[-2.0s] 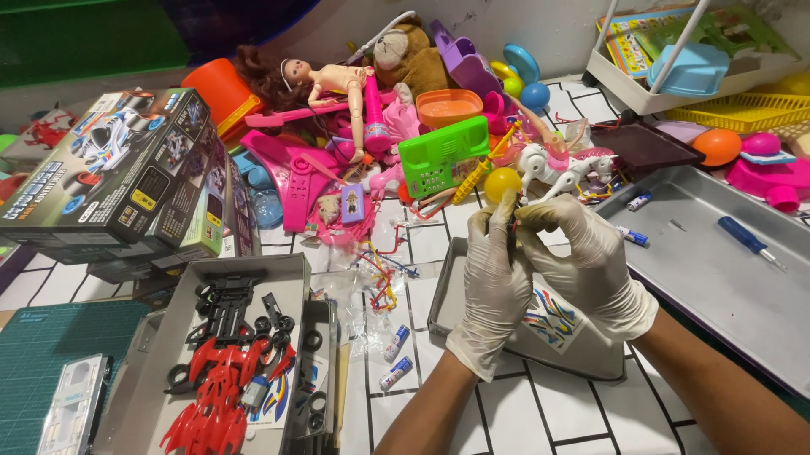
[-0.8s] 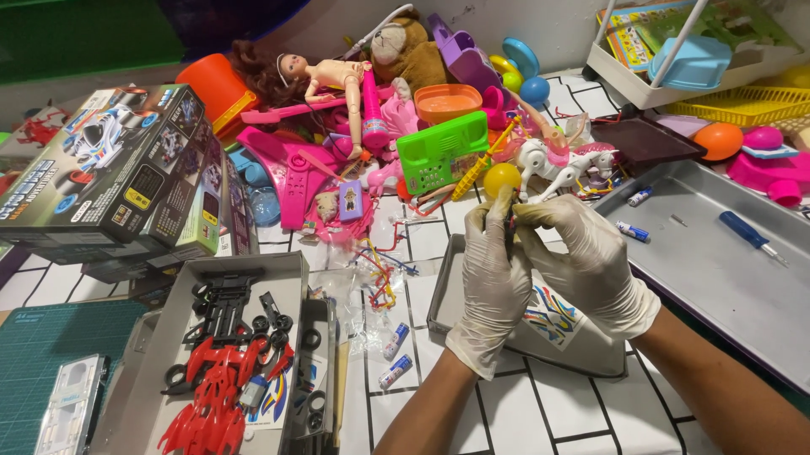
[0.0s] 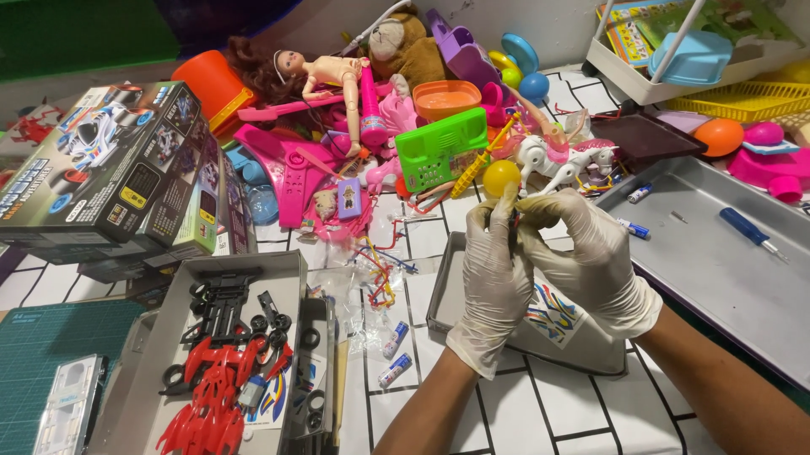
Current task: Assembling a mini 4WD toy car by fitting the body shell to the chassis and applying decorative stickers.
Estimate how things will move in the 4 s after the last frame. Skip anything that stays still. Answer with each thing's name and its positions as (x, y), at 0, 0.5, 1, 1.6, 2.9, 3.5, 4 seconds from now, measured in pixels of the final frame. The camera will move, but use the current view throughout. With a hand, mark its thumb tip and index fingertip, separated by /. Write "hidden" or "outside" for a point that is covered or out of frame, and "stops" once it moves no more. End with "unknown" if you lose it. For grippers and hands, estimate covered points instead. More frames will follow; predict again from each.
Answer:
right hand: (514, 218)/(518, 210) (518, 214)/(519, 204) (512, 219)/(520, 202) (516, 215)/(524, 204) (530, 218)/(533, 210) (530, 223)/(525, 205) (522, 221)/(522, 209)

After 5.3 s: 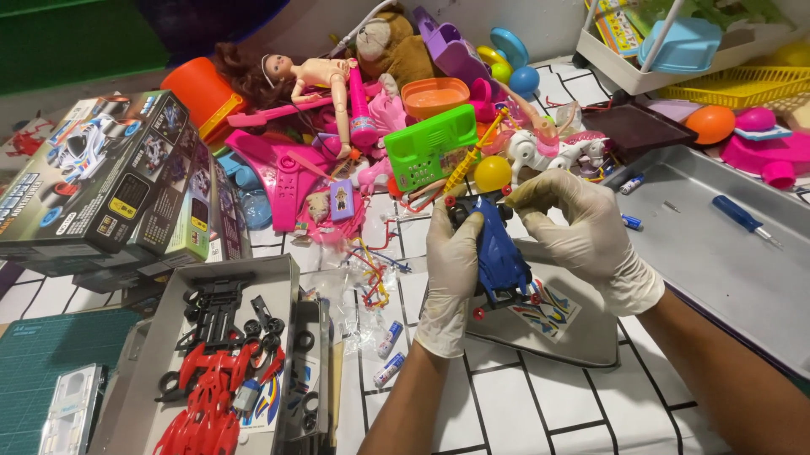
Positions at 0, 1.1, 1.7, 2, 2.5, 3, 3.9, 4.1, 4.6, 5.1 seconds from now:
left hand: (489, 210)/(465, 182) (479, 211)/(494, 177) (488, 210)/(503, 183) stops
right hand: (522, 209)/(514, 198) (499, 216)/(501, 194) (505, 207)/(514, 196) (506, 210)/(516, 200) (508, 207)/(517, 202) (511, 206)/(518, 198) (510, 213)/(518, 200) (512, 211)/(518, 201) stops

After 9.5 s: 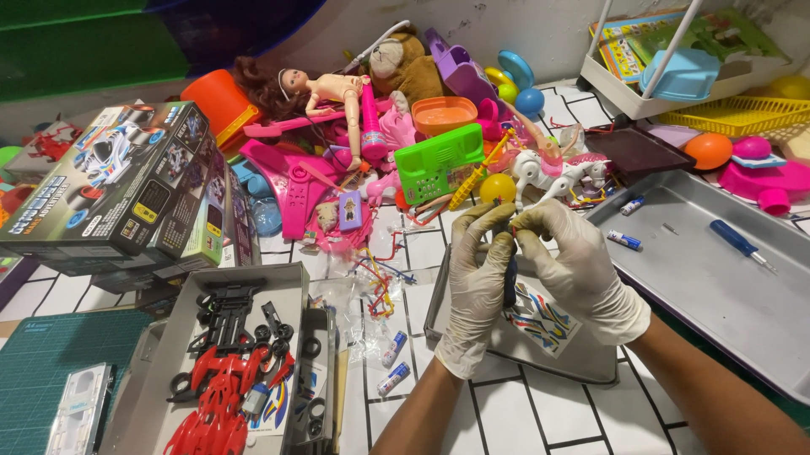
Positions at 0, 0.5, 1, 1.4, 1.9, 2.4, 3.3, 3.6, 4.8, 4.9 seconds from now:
blue toy car: (510, 272) (508, 272) (507, 276) (505, 273) (505, 272) (506, 272) (488, 258) (477, 249) (478, 221) (478, 220)
left hand: (508, 230)/(505, 207) (503, 227)/(500, 202) (512, 230)/(508, 208) (505, 224)/(500, 203) (512, 232)/(508, 207) (505, 224)/(502, 204) (454, 209)/(459, 188) (421, 215)/(436, 202) (462, 199)/(437, 191) (465, 200)/(440, 190)
right hand: (519, 227)/(517, 226) (513, 229)/(510, 227) (517, 229)/(517, 230) (512, 225)/(510, 223) (522, 230)/(518, 227) (516, 227)/(516, 228) (513, 220)/(512, 201) (487, 254)/(486, 213) (486, 248)/(488, 199) (482, 253)/(485, 202)

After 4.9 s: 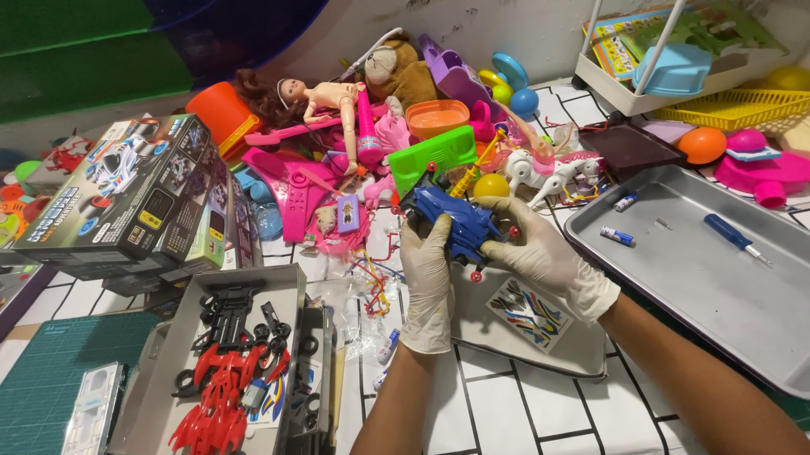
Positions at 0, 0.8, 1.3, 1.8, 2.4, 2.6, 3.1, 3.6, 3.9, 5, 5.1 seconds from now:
blue toy car: (457, 222) (512, 270) (502, 332) (502, 332) (502, 332) (502, 332) (502, 332) (502, 332) (502, 332) hidden hidden
gray cardboard box tray: (516, 312) (516, 312) (516, 312) (519, 315) (505, 297) (507, 299) (508, 302) (538, 354) stops
gray cardboard box tray: (230, 367) (230, 367) (230, 367) (230, 367) (230, 367) (230, 367) (230, 367) (234, 376) (237, 368) (450, 318) (466, 310)
left hand: (453, 203)/(430, 194) (427, 217)/(441, 209) (404, 215)/(407, 211) (444, 242)/(438, 231) (364, 250)/(366, 228) (238, 334)/(215, 300) (247, 372)/(207, 360) (213, 350)/(148, 319) (181, 366)/(129, 339) (381, 330)/(383, 301) (399, 311)/(406, 292)
right hand: (472, 254)/(475, 204) (532, 296)/(523, 237) (519, 298)/(514, 263) (544, 272)/(539, 262) (528, 263)/(536, 253) (533, 262)/(535, 252) (535, 273)/(525, 240) (531, 278)/(523, 243) (531, 278)/(523, 241) (530, 294)/(511, 257) (526, 286)/(512, 265)

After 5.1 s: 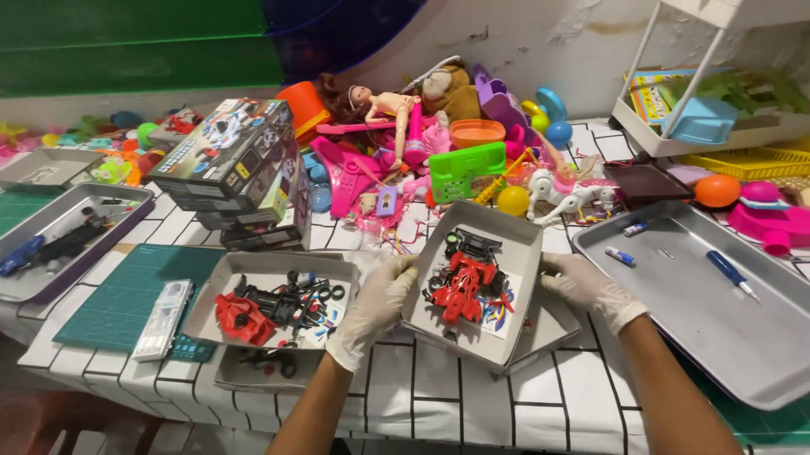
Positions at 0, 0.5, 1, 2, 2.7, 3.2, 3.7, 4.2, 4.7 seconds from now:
gray cardboard box tray: (475, 283) (486, 284) (488, 289) stops
red car body shell: (463, 287) (463, 287) (485, 267) (501, 252) (500, 261) (531, 223) (505, 246) (492, 244) (476, 247)
black car chassis: (472, 252) (472, 252) (472, 252) (491, 238) (490, 247) (464, 204) (431, 189) (430, 188) (432, 195)
left hand: (418, 268)/(427, 258) (447, 251)/(447, 238) (472, 294)/(464, 246) (494, 270)/(483, 263) (480, 288)/(491, 257) (466, 235)/(474, 218) (436, 213)/(435, 198) (444, 215)/(443, 197) (451, 220)/(449, 203)
right hand: (532, 279)/(523, 261) (554, 239)/(549, 227) (549, 263)/(547, 248) (526, 262)/(528, 235) (538, 280)/(543, 264) (575, 240)/(575, 231) (545, 256)/(545, 251) (538, 258)/(537, 239) (534, 261)/(520, 237)

